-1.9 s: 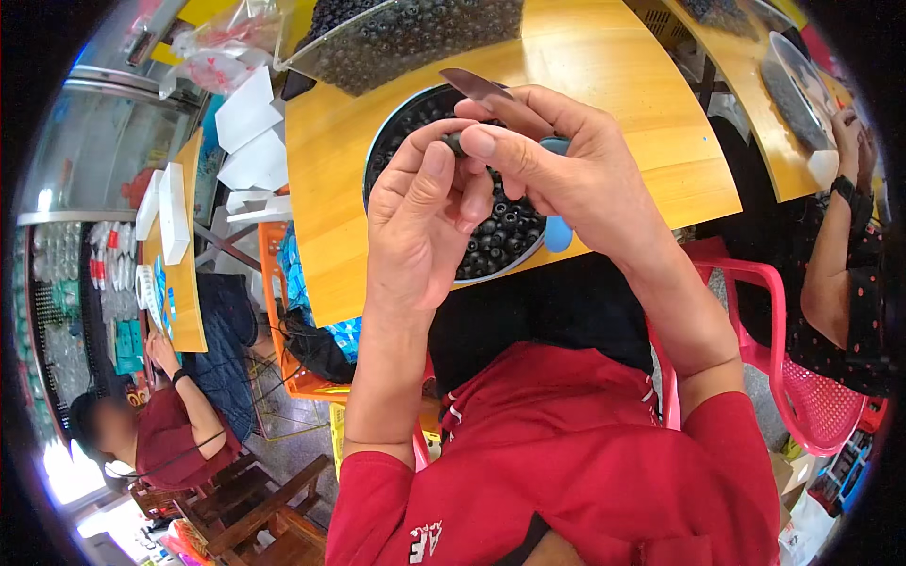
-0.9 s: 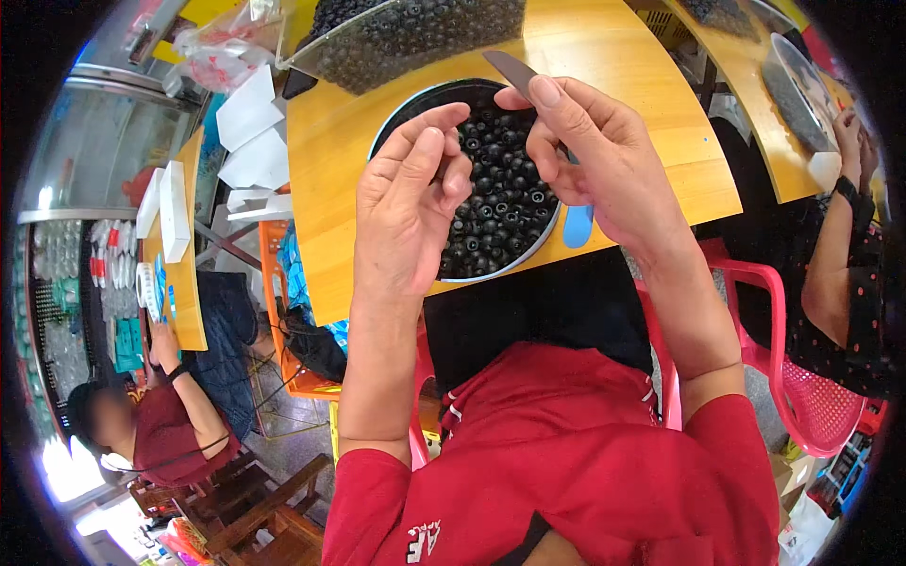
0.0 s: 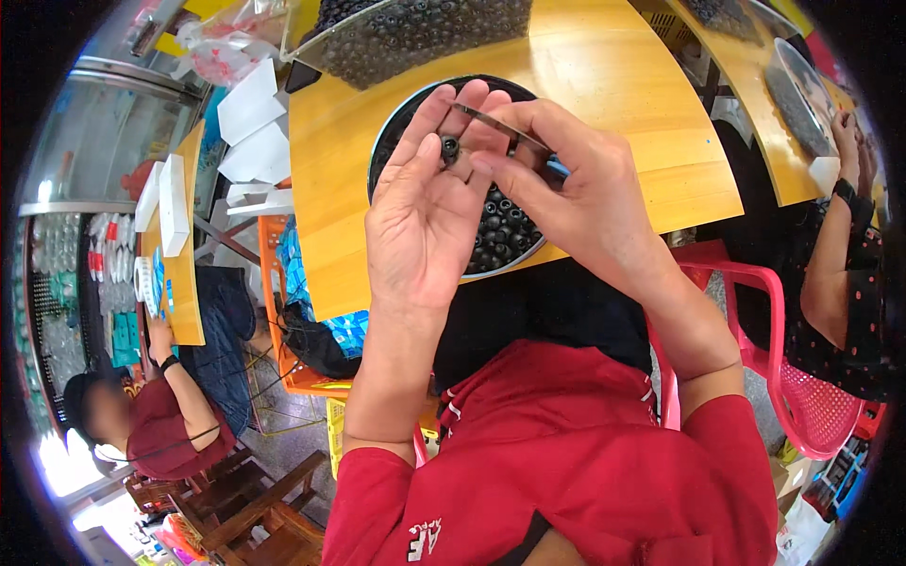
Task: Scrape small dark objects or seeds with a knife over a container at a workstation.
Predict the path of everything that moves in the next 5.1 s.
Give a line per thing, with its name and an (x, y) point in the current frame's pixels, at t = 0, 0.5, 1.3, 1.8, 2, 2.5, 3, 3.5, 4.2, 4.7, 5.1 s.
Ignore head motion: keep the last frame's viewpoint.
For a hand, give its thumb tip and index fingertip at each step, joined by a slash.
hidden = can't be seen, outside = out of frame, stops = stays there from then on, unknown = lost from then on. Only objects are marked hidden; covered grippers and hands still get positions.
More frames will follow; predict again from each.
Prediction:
knife with blue handle: (538, 151) (538, 162) (553, 148) (571, 137) (572, 132) (555, 146) (555, 146) (606, 110) (573, 125) (573, 127) (552, 140)
small black bead: (447, 147) (479, 160) (483, 148) (484, 146) (494, 152) (503, 164) hidden hidden hidden hidden hidden
small black bead: hidden hidden hidden hidden hidden hidden hidden hidden hidden (476, 155) (498, 165)
left hand: (431, 132)/(451, 89) (443, 140)/(469, 86) (453, 161)/(478, 122) (489, 167)/(472, 135) (501, 168)/(473, 149) (519, 184)/(485, 160) (345, 208)/(338, 198) (312, 418)/(313, 420) (423, 183)/(428, 159) (487, 173)/(485, 150) (509, 179)/(505, 153)
right hand: (493, 165)/(490, 124) (490, 181)/(491, 139) (502, 175)/(492, 132) (512, 147)/(506, 123) (519, 133)/(499, 123) (523, 130)/(498, 143) (528, 119)/(491, 132) (657, 74)/(651, 69) (571, 108)/(538, 98) (545, 122)/(518, 117) (505, 150)/(499, 130)

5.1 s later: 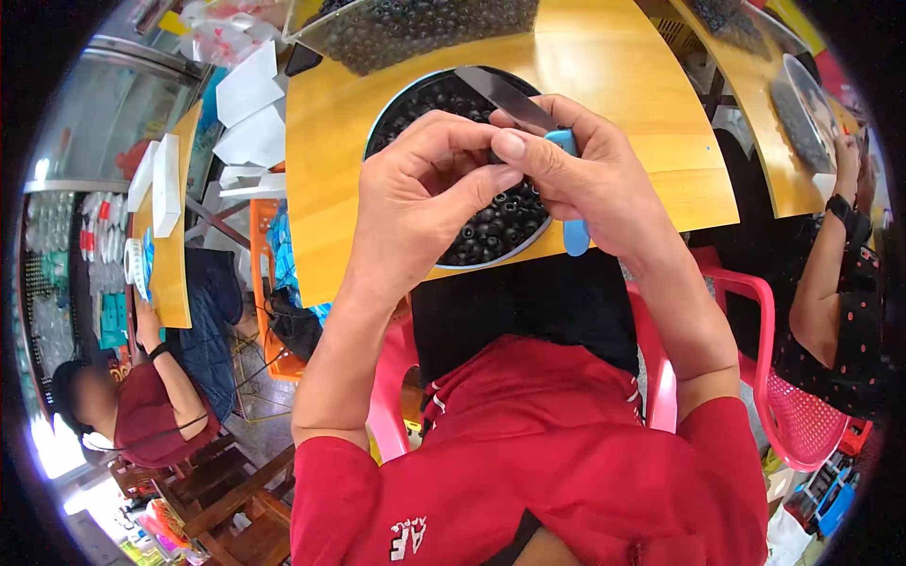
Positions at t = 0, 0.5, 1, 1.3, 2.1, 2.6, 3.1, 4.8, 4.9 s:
knife with blue handle: (553, 134) (547, 138) (537, 138) (535, 138) (515, 150) (510, 146) (508, 145) (521, 141) (523, 140)
small black bead: (497, 156) (489, 151) (483, 150) hidden hidden (460, 158) (460, 157) (457, 149) (458, 147)
left hand: (507, 170)/(505, 144) (499, 176)/(492, 143) (493, 173)/(488, 140) (491, 177)/(489, 151) (455, 159)/(467, 140) (451, 168)/(459, 153) (455, 165)/(461, 150) (434, 152)/(457, 129) (433, 151)/(456, 127)
right hand: (505, 141)/(500, 122) (506, 132)/(489, 124) (502, 139)/(480, 126) (493, 138)/(482, 120) (514, 157)/(475, 107) (506, 152)/(468, 120) (499, 147)/(463, 120) (511, 138)/(469, 129) (510, 137)/(468, 127)

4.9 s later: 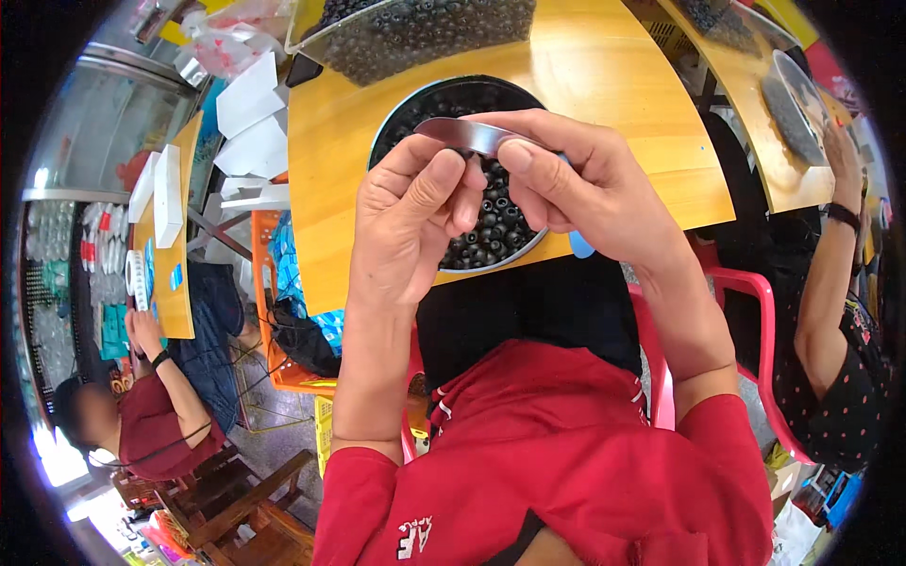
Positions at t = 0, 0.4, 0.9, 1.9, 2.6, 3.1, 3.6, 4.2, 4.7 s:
small black bead: (462, 154) (460, 153) (454, 152) (442, 150) (464, 159) (479, 165) (465, 162) (470, 150) hidden
left hand: (438, 158)/(459, 135) (439, 164)/(447, 131) (439, 167)/(450, 133) (425, 164)/(442, 137) (465, 175)/(460, 140) (479, 188)/(469, 145) (471, 174)/(457, 145) (478, 170)/(463, 141) (465, 182)/(467, 163)
right hand: (512, 144)/(471, 134) (508, 145)/(465, 124) (503, 150)/(458, 122) (496, 143)/(456, 133) (481, 139)/(467, 125) (484, 127)/(467, 126) (475, 136)/(468, 122) (492, 135)/(481, 146) (495, 157)/(487, 158)

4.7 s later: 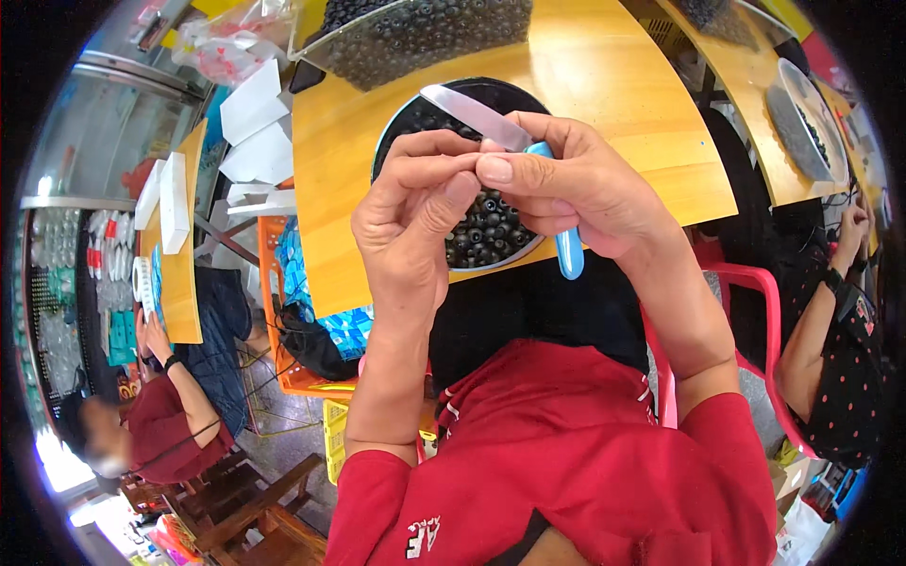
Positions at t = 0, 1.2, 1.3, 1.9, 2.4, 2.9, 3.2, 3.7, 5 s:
knife with blue handle: (529, 147) (582, 125) (585, 126) (569, 131) (546, 147) (542, 147) (542, 146) (528, 144) (500, 152)
small black bead: hidden hidden hidden (480, 146) (486, 161) (476, 159) (472, 156) (458, 148) (447, 139)
left hand: (469, 182)/(470, 163) (428, 152)/(433, 161) (457, 161)/(448, 152) (481, 154)/(473, 147) (484, 178)/(476, 158) (462, 177)/(458, 150) (459, 173)/(464, 146) (446, 158)/(452, 126) (433, 162)/(436, 132)
right hand: (496, 157)/(489, 158) (562, 97)/(531, 107) (566, 99)/(534, 108) (536, 119)/(513, 128) (506, 144)/(491, 148) (502, 146)/(494, 157) (508, 145)/(495, 146) (489, 148)/(480, 137) (505, 150)/(457, 135)

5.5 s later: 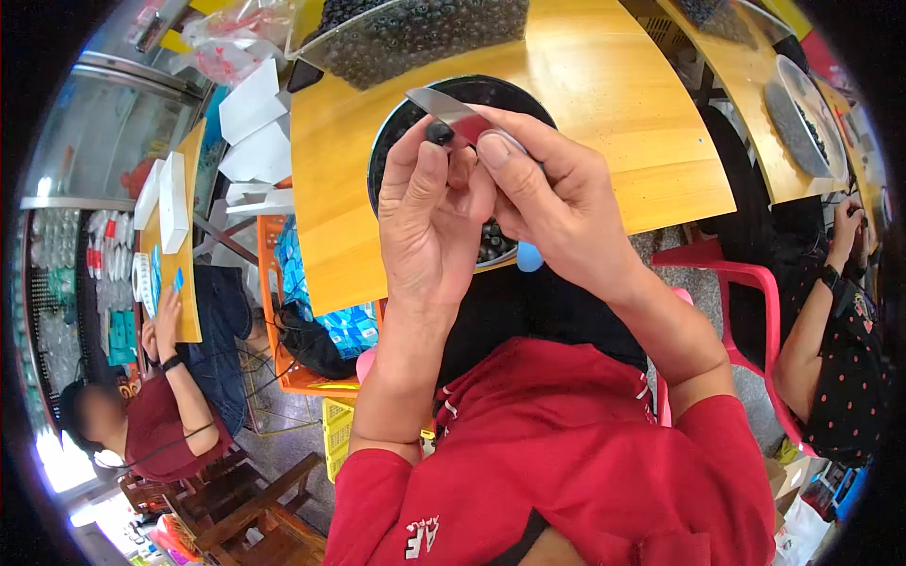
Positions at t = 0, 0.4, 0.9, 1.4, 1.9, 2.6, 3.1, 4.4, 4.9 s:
small black bead: (439, 133) (441, 131) (444, 130) (442, 133) (440, 136) (449, 159) (446, 133) (450, 150) (454, 155)
left hand: (424, 154)/(435, 117) (422, 151)/(431, 117) (443, 145)/(435, 117) (431, 153)/(436, 131) (428, 156)/(440, 135) (435, 167)/(448, 146) (425, 150)/(450, 135) (439, 153)/(448, 135) (441, 165)/(444, 141)
right hand: (499, 147)/(460, 115) (500, 138)/(460, 117) (499, 138)/(467, 115) (485, 143)/(452, 107) (497, 131)/(460, 113) (493, 149)/(456, 129) (491, 134)/(462, 96) (497, 152)/(468, 127) (492, 147)/(458, 114)

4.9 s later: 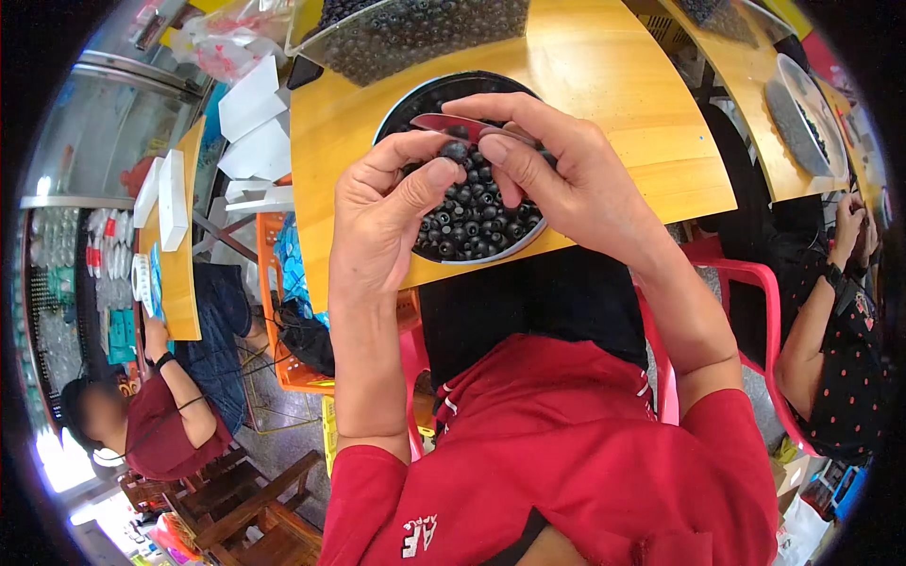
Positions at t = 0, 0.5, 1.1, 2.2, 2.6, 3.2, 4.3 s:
knife with blue handle: (503, 139) (518, 133) (522, 137) (591, 109) (586, 116) (552, 131) (552, 120)
small black bead: hidden hidden hidden hidden hidden (475, 150) (511, 108)
left hand: (441, 162)/(444, 138) (441, 154)/(464, 133) (443, 157)/(464, 130) (411, 131)/(426, 123) (435, 183)/(426, 172) (461, 151)/(459, 143) (342, 428)/(343, 424)
right hand: (492, 143)/(458, 111) (470, 133)/(459, 83) (479, 139)/(457, 97) (558, 90)/(542, 62) (555, 108)/(530, 81) (516, 127)/(494, 115) (529, 95)/(497, 98)

